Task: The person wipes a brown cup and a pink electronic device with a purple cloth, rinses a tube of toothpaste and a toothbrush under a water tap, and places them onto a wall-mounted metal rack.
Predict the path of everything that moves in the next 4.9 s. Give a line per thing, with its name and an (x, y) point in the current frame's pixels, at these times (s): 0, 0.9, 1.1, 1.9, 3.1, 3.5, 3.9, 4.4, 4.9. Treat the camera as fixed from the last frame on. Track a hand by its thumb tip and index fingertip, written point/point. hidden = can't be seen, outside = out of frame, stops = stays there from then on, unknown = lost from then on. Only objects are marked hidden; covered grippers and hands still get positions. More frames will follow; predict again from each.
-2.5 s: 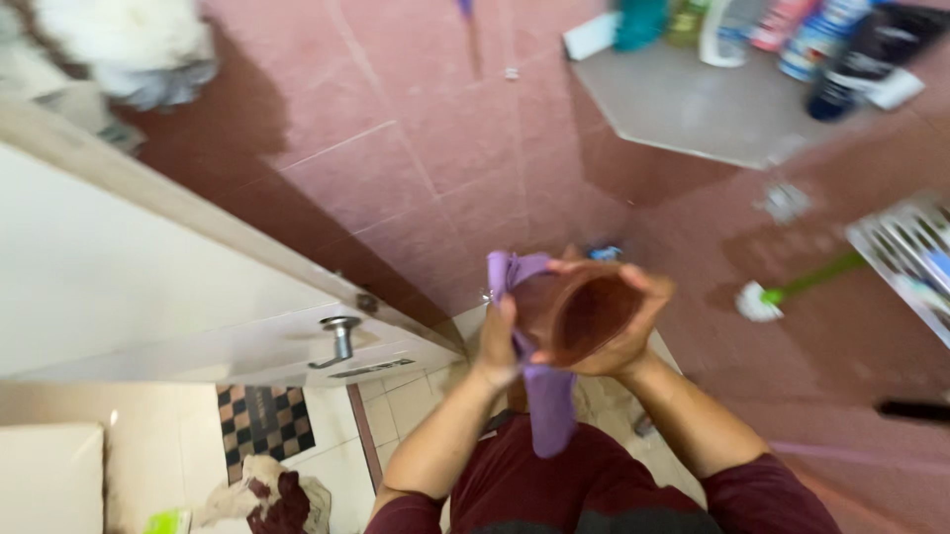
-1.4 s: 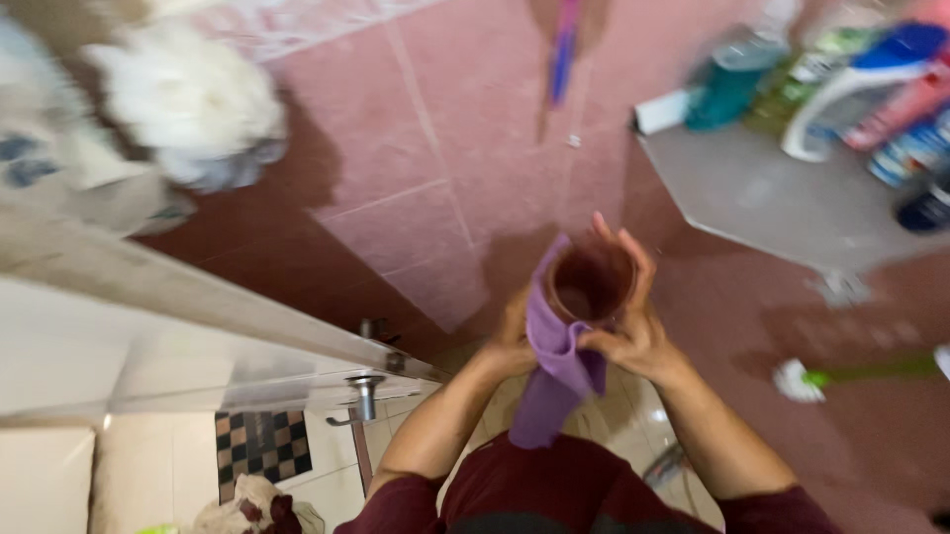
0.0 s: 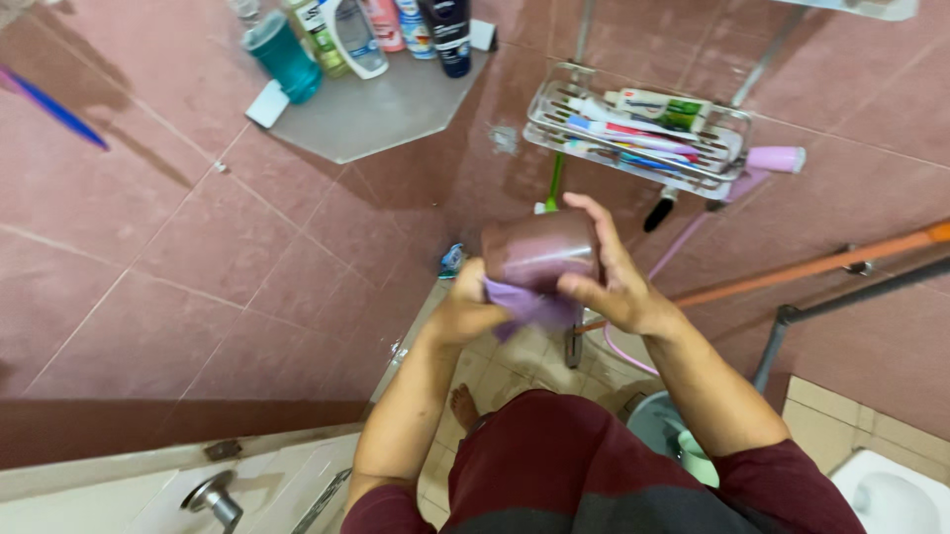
brown translucent cup: (542, 252) (557, 298) (534, 280) (710, 290) outside (919, 240) (924, 65) (908, 61) (927, 57)
purple cloth: (527, 307) (555, 348) (541, 319) (641, 372) (909, 26) (741, 301) (823, 199) (810, 157) (797, 146)
left hand: (524, 291)/(533, 264) (548, 337)/(553, 303) (552, 299)/(546, 287) (720, 362)/(702, 271) (913, 104)/outside (760, 238)/(785, 214) (893, 137)/(897, 16) (921, 88)/outside (921, 93)/outside
right hand: (564, 287)/(569, 199) (578, 339)/(580, 272) (564, 316)/(572, 262) (811, 345)/(796, 224) outside (897, 252)/outside (887, 106)/outside (887, 93)/outside (902, 95)/outside

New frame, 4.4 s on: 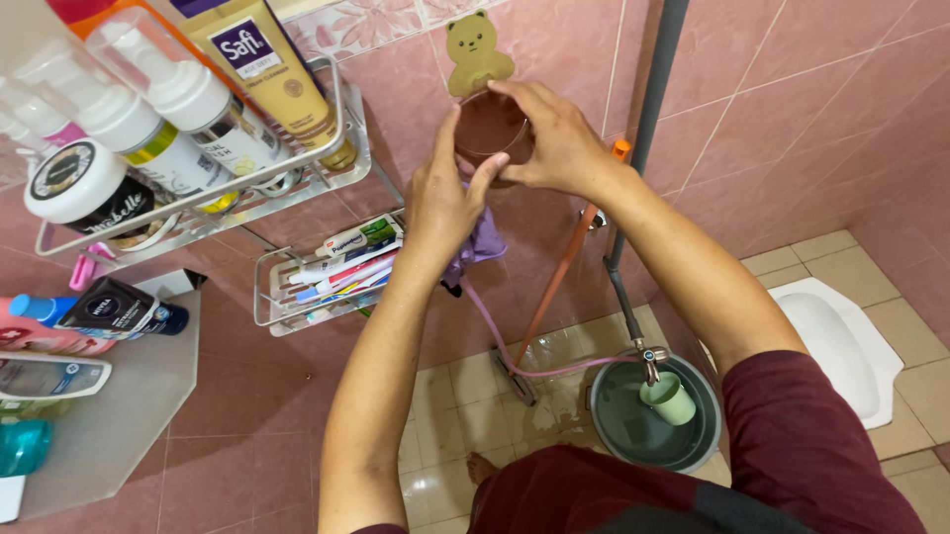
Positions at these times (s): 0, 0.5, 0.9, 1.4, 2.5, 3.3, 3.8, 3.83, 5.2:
brown translucent cup: (493, 133) (499, 123) (497, 133) (382, 330) stops
purple cloth: (478, 245) (466, 239) (457, 241) (471, 198) (462, 442) (447, 414) (518, 373) (513, 372) (329, 459)
left hand: (503, 159)/(453, 102) (510, 159)/(461, 90) (513, 179)/(474, 96) (506, 175)/(455, 110) (467, 448)/(467, 431) (417, 454)/(411, 415) (458, 416)/(451, 400) (462, 413)/(453, 394) (326, 496)/(334, 456)

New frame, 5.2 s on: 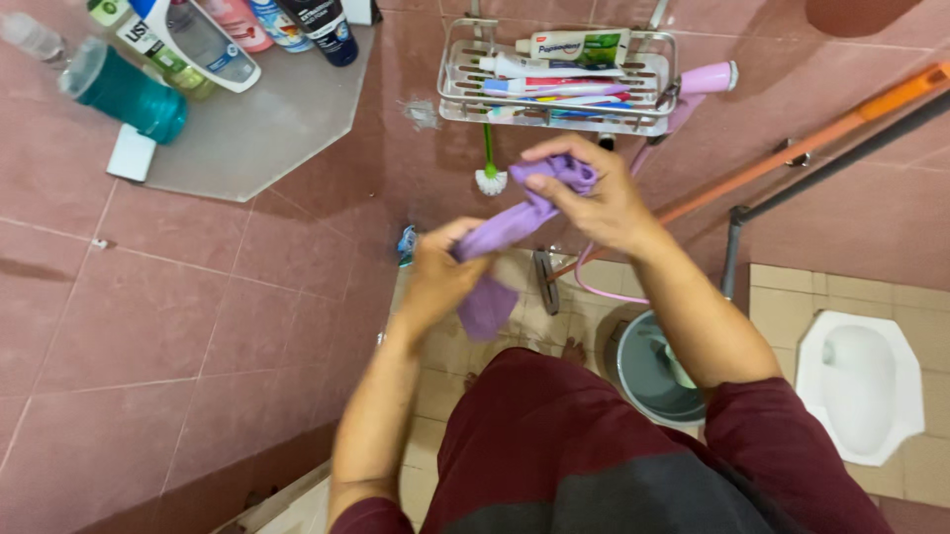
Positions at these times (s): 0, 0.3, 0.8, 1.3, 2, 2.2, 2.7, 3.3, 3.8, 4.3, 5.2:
purple cloth: (512, 227) (502, 209) (526, 229) (487, 246) (475, 259) (461, 236) (468, 278) (483, 220) (456, 269) (457, 228) (481, 259)
left hand: (493, 261)/(505, 232) (488, 215)/(489, 195) (477, 252)/(474, 215) (486, 236)/(476, 205) (495, 285)/(502, 281) (441, 235)/(438, 234) (490, 307)/(496, 294) (467, 197)/(453, 206) (469, 261)/(473, 255) (443, 227)/(431, 237) (444, 223)/(463, 261)
right hand: (528, 195)/(525, 166) (520, 238)/(528, 205) (513, 238)/(507, 208) (503, 257)/(517, 247) (493, 249)/(476, 240) (476, 252)/(472, 234) (481, 263)/(450, 273) (470, 240)/(501, 239) (492, 245)/(460, 240) (469, 244)/(477, 237) (522, 248)/(526, 242)

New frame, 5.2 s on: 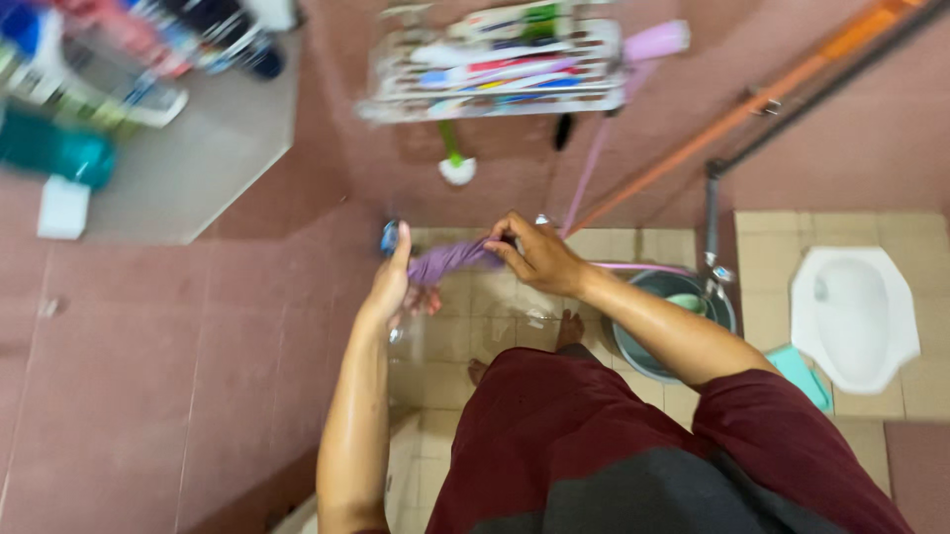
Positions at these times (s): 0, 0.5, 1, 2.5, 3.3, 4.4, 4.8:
purple cloth: (453, 260) (647, 238) (762, 228) (685, 257) stops
pink handheld sprayer with hose: (653, 43) (653, 43) (653, 43) (590, 213) (478, 333) (460, 366) (477, 358)
white and green Pepsodent toothpaste tube: (512, 24) (512, 24) (512, 24) (438, 34) (417, 243) (425, 275) (432, 254)
left hand: (408, 229)/(435, 263) (640, 270)/(635, 232) (725, 244)/(728, 215) (445, 63)/(430, 47) (439, 250)/(430, 236) (421, 251)/(428, 257) (434, 249)/(445, 254)
right hand: (490, 246)/(494, 239) (711, 195)/(712, 193) (876, 207)/(881, 207) (560, 244)/(565, 206) (464, 339)/(479, 334) (454, 370)/(472, 372) (468, 373)/(475, 370)

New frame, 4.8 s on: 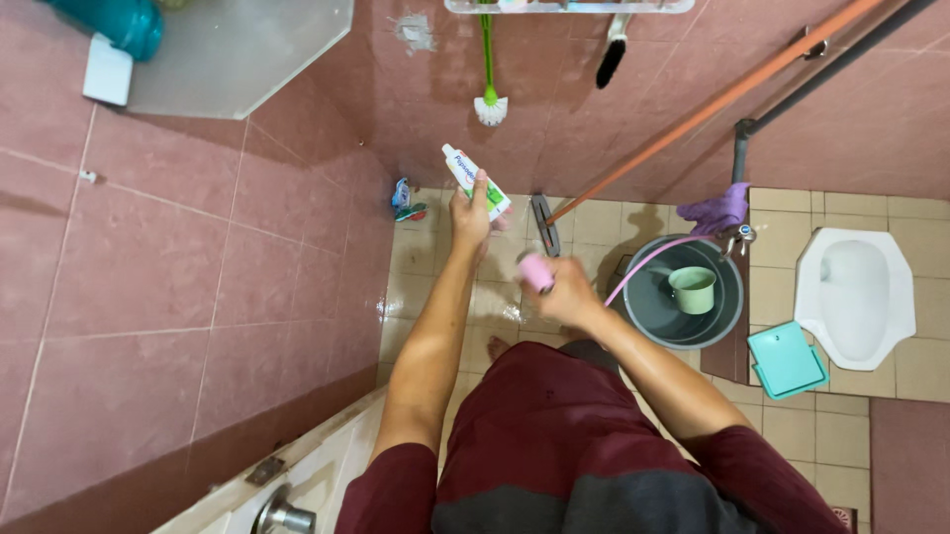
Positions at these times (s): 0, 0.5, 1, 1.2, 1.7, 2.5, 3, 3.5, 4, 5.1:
pink handheld sprayer with hose: (536, 273) (532, 279) (545, 266) (547, 268) (533, 294) (530, 283) (534, 281) (537, 270) (535, 263) outside
white and green Pepsodent toothpaste tube: (477, 182) (478, 198) (476, 206) (482, 208) (466, 195) (486, 184) (486, 179) (479, 183) (481, 202) (546, 175)
left hand: (480, 176)/(489, 185) (479, 176)/(486, 182) (475, 172)/(483, 186) (487, 178)/(480, 171) (470, 162)/(470, 169) (476, 166)/(492, 166) (510, 199)/(481, 158) (493, 182)/(497, 177) (487, 170)/(488, 179) (572, 162)/(560, 150)
right hand: (518, 293)/(525, 292) (522, 287)/(529, 284) (529, 279)/(546, 283) (529, 279)/(548, 284) (518, 301)/(534, 302) (518, 297)/(522, 294) (522, 289)/(533, 290) (524, 291)/(530, 290) (518, 275)/(534, 278) outside

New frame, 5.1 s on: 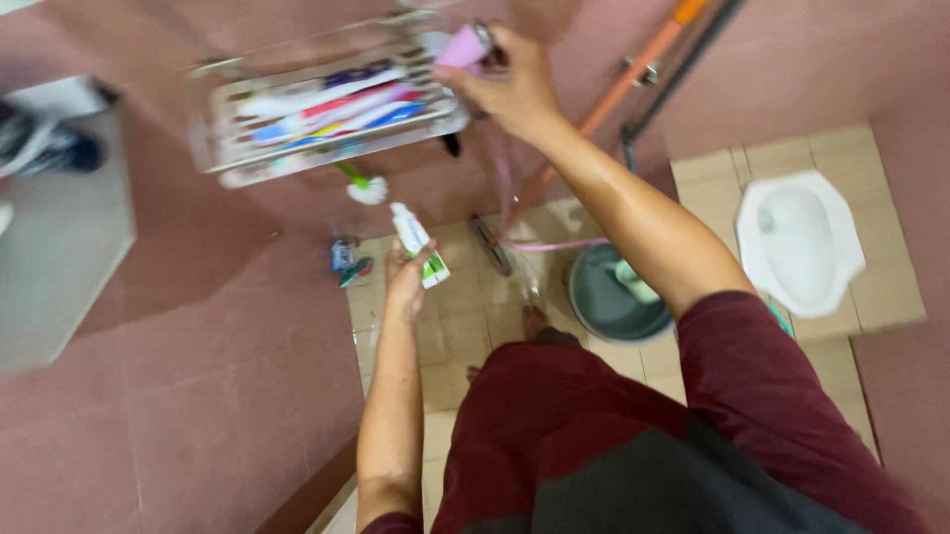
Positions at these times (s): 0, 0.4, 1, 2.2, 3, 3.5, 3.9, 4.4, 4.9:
purple cloth: (622, 207) (622, 207) (637, 227) (346, 242) (352, 252) (394, 239) (360, 237) (345, 239) (389, 244)
pink handheld sprayer with hose: (466, 49) (419, 79) stops
white and green Pepsodent toothpaste tube: (420, 246) (430, 242) (444, 233) (293, 243) (321, 243) (341, 221) (319, 258) (332, 271) (314, 245)
left hand: (428, 240)/(418, 227) (450, 247)/(416, 219) (410, 237)/(447, 222) (296, 266)/(313, 243) (326, 286)/(293, 271) (347, 293)/(344, 252) (335, 278)/(308, 242) (258, 264)/(276, 232) (317, 266)/(297, 231)
right hand: (439, 76)/(458, 43) (631, 151)/(645, 140) (642, 226)/(644, 217) (346, 317)/(307, 279) (329, 248)/(314, 215) (340, 218)/(317, 176) (320, 279)/(283, 204) (353, 281)/(346, 254) (345, 276)/(352, 225)

